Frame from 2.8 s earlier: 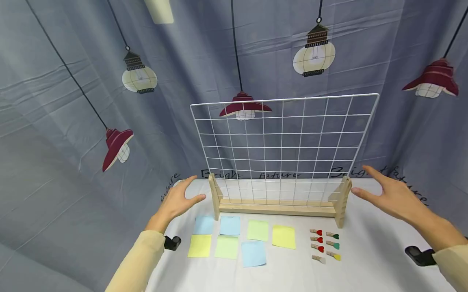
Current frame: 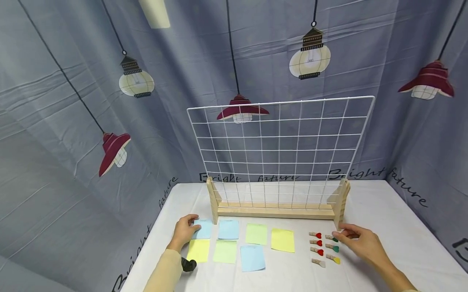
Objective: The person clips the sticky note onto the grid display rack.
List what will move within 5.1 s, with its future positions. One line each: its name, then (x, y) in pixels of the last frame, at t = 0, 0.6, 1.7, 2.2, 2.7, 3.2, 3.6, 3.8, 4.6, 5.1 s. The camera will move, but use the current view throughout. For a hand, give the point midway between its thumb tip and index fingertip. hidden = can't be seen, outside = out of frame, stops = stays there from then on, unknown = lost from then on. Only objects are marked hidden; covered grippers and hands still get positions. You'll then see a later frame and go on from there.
light blue sticky note: (203, 230) (203, 230) (203, 223) (205, 221) (214, 220) (228, 218) (234, 216) (236, 214) (238, 208) (239, 199)
wooden clip with dark green heart: (332, 238) (332, 238) (332, 238) (332, 238) (332, 238) (332, 238) (332, 236) (330, 234) (305, 209) (295, 194)
left hand: (205, 222) (204, 223) (203, 214) (206, 212) (215, 210) (228, 208) (234, 205) (235, 204) (238, 196) (238, 189)
right hand: (343, 229) (342, 232) (341, 235) (341, 238) (341, 239) (341, 240) (342, 237) (340, 236) (314, 209) (303, 194)

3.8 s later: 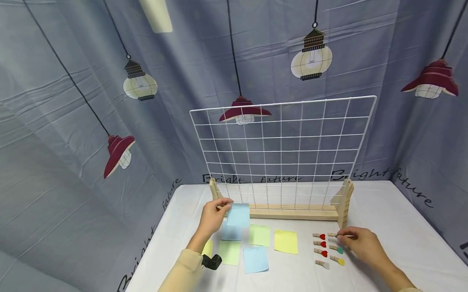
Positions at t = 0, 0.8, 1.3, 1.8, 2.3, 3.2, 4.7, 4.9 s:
light blue sticky note: (238, 215) (241, 209) (243, 199) (245, 193) (247, 186) (247, 170) (241, 156) (241, 154)
wooden clip with dark green heart: (333, 234) (308, 209) (298, 195) (286, 187) (275, 179) (259, 163) (241, 139) (240, 138)
left hand: (237, 204) (241, 197) (240, 189) (244, 183) (245, 175) (243, 162) (235, 146) (235, 144)
right hand: (343, 237) (317, 210) (306, 194) (294, 187) (282, 178) (265, 160) (248, 137) (245, 135)

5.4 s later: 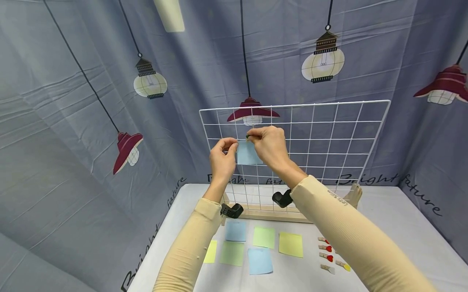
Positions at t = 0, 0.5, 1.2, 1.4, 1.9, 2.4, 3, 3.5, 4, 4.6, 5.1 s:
left hand: (243, 142) (243, 142) (243, 142) (243, 142) (243, 140) (245, 142) (246, 148) (248, 155) (250, 160) (254, 171) (250, 176)
right hand: (253, 135) (253, 135) (252, 133) (251, 133) (248, 136) (252, 138) (256, 145) (266, 150) (279, 160) (296, 170) (306, 179)

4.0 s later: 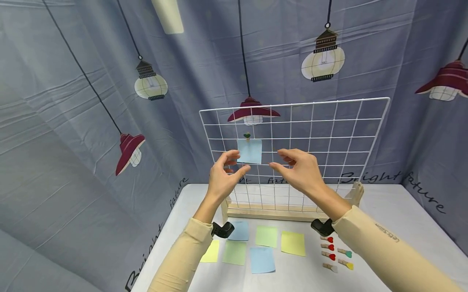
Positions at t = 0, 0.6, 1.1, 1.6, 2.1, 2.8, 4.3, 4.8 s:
left hand: (251, 160) (255, 170) (251, 175) (250, 180) (245, 186) (238, 194) (217, 224) (214, 236)
right hand: (280, 159) (296, 169) (307, 178) (321, 185) (333, 192) (346, 197) (347, 204) (348, 206)

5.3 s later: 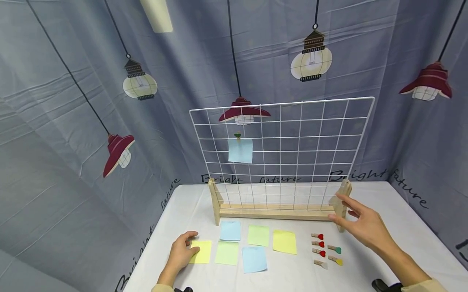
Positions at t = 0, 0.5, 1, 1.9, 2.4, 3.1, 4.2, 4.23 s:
yellow sticky note: (200, 251) (200, 251) (202, 250) (213, 236) (221, 229) (235, 224) stops
left hand: (204, 241) (203, 244) (203, 239) (211, 225) (221, 218) (234, 212) (237, 214) (237, 214)
right hand: (339, 205) (341, 208) (340, 213) (341, 222) (342, 229) (342, 237) (343, 248) (343, 249)

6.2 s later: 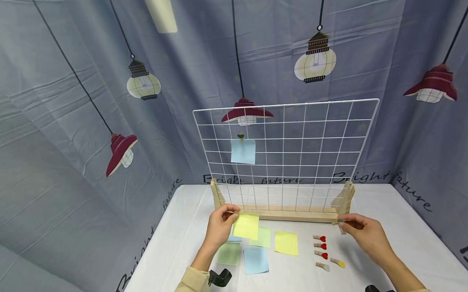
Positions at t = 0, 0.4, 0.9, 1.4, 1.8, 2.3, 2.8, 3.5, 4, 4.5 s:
yellow sticky note: (246, 225) (247, 223) (249, 220) (252, 218) (257, 214) (263, 204) (271, 192) (274, 177) (275, 170) (277, 164)
wooden clip with teal heart: (338, 222) (338, 212) (335, 206) (326, 197) (322, 195) (318, 189) (309, 178) (300, 171) (293, 165) (287, 156)
left hand: (245, 213) (247, 210) (249, 206) (253, 202) (256, 200) (261, 192) (266, 182) (268, 169) (268, 161) (270, 153)
right hand: (344, 221) (344, 211) (338, 203) (331, 193) (328, 191) (325, 186) (316, 176) (308, 169) (300, 162) (293, 153)

